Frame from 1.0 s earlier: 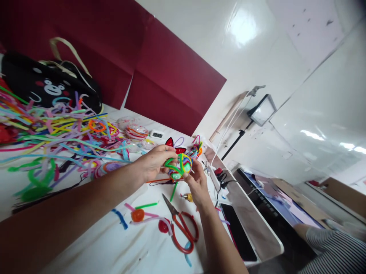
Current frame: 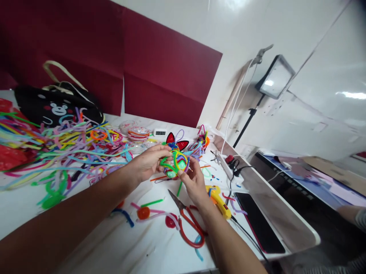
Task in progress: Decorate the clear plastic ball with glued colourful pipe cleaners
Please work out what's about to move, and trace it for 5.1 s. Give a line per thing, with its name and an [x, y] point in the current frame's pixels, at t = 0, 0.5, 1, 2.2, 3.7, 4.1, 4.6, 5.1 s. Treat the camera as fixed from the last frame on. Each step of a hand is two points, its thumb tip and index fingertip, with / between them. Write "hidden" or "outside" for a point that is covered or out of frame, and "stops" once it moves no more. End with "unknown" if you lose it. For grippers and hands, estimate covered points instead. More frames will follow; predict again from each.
left hand: [174, 155]/[171, 149] [175, 154]/[175, 150] [178, 154]/[178, 153] [177, 155]/[175, 157] [178, 155]/[171, 159] stops

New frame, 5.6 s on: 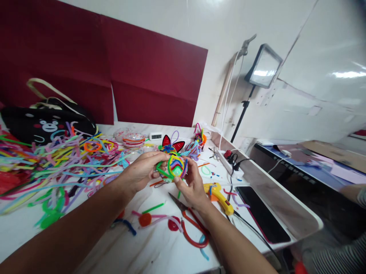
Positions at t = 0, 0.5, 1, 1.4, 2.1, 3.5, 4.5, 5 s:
plastic ball decorated with colourful pipe cleaners: [174, 167] [175, 166] [176, 165] [180, 162] [181, 159] [179, 160] [182, 159] [183, 159]
left hand: [172, 157]/[167, 161] [171, 155]/[167, 158] [172, 155]/[170, 156] [180, 158]/[177, 151] [185, 166]/[178, 149] [183, 168]/[171, 144] [184, 170]/[170, 147] [183, 170]/[171, 151]
right hand: [174, 177]/[182, 159] [174, 177]/[183, 159] [177, 176]/[185, 158] [183, 170]/[189, 156] [186, 165]/[189, 156] [183, 168]/[188, 158] [187, 167]/[191, 158] [190, 165]/[193, 157]

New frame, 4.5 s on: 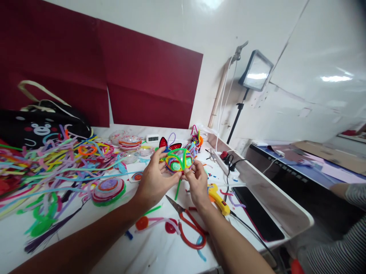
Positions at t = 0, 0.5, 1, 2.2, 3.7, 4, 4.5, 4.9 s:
left hand: [181, 171]/[166, 149] [180, 172]/[168, 153] [180, 171]/[172, 161] stops

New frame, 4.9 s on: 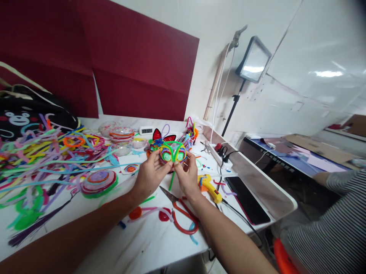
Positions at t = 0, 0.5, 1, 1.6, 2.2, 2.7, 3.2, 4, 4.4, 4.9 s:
plastic ball decorated with colourful pipe cleaners: [173, 154] [172, 153] [171, 151] [164, 156] [159, 153] [162, 156] [165, 159] [156, 150] [158, 152] [160, 155]
yellow hot glue gun: [208, 185] [208, 185] [208, 185] [208, 185] [208, 185] [208, 185] [201, 183] [200, 171] [200, 182] [194, 182]
left hand: [172, 163]/[165, 152] [173, 161]/[166, 152] [167, 153]/[163, 146] [166, 150]/[165, 147] [163, 147]/[161, 144] [165, 151]/[166, 147] [167, 152]/[168, 148] [160, 142]/[157, 138] [162, 145]/[160, 141] [166, 149]/[165, 142]
right hand: [175, 162]/[181, 153] [175, 161]/[181, 153] [176, 158]/[180, 149] [168, 160]/[172, 149] [193, 194]/[190, 190] [206, 207]/[201, 205] [211, 191]/[211, 188] [212, 183]/[210, 177] [204, 193]/[208, 185] [198, 193]/[204, 184]

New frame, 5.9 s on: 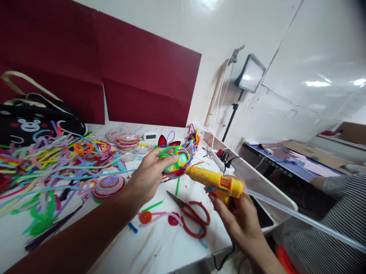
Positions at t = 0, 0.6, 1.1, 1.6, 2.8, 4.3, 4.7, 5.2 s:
plastic ball decorated with colourful pipe cleaners: [175, 161] [176, 162] [176, 162] [172, 161] [176, 164] [184, 159] [193, 167] [176, 188]
yellow hot glue gun: [217, 182] [217, 181] [217, 180] [207, 184] [211, 195] stops
left hand: [182, 157]/[177, 149] [185, 159]/[177, 151] [183, 158]/[178, 151] [179, 156]/[173, 150] [185, 161]/[177, 152] [181, 150]/[176, 144] [197, 178]/[182, 161] [174, 204]/[162, 181]
right hand: [213, 198]/[216, 185] [214, 197]/[215, 190] [213, 195]/[217, 186] [205, 192]/[209, 190] [182, 172]/[191, 167] [190, 169]/[201, 152] [197, 179]/[214, 161] [183, 200]/[203, 183]

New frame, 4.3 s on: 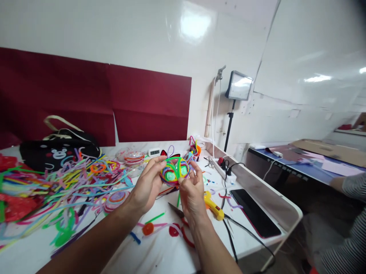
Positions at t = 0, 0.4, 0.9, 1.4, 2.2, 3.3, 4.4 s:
plastic ball decorated with colourful pipe cleaners: [175, 170] [182, 177] [171, 197] [168, 201] [169, 199] stops
left hand: [169, 163]/[167, 159] [182, 186]/[173, 173] [168, 212]/[158, 192] [164, 217]/[157, 194] [166, 211]/[159, 194] [168, 211]/[162, 195] [168, 210]/[163, 194]
right hand: [180, 179]/[193, 163] [186, 187]/[204, 170] [175, 207]/[196, 191] [173, 211]/[192, 195] [172, 208]/[190, 195] [173, 206]/[189, 195] [174, 205]/[189, 195]

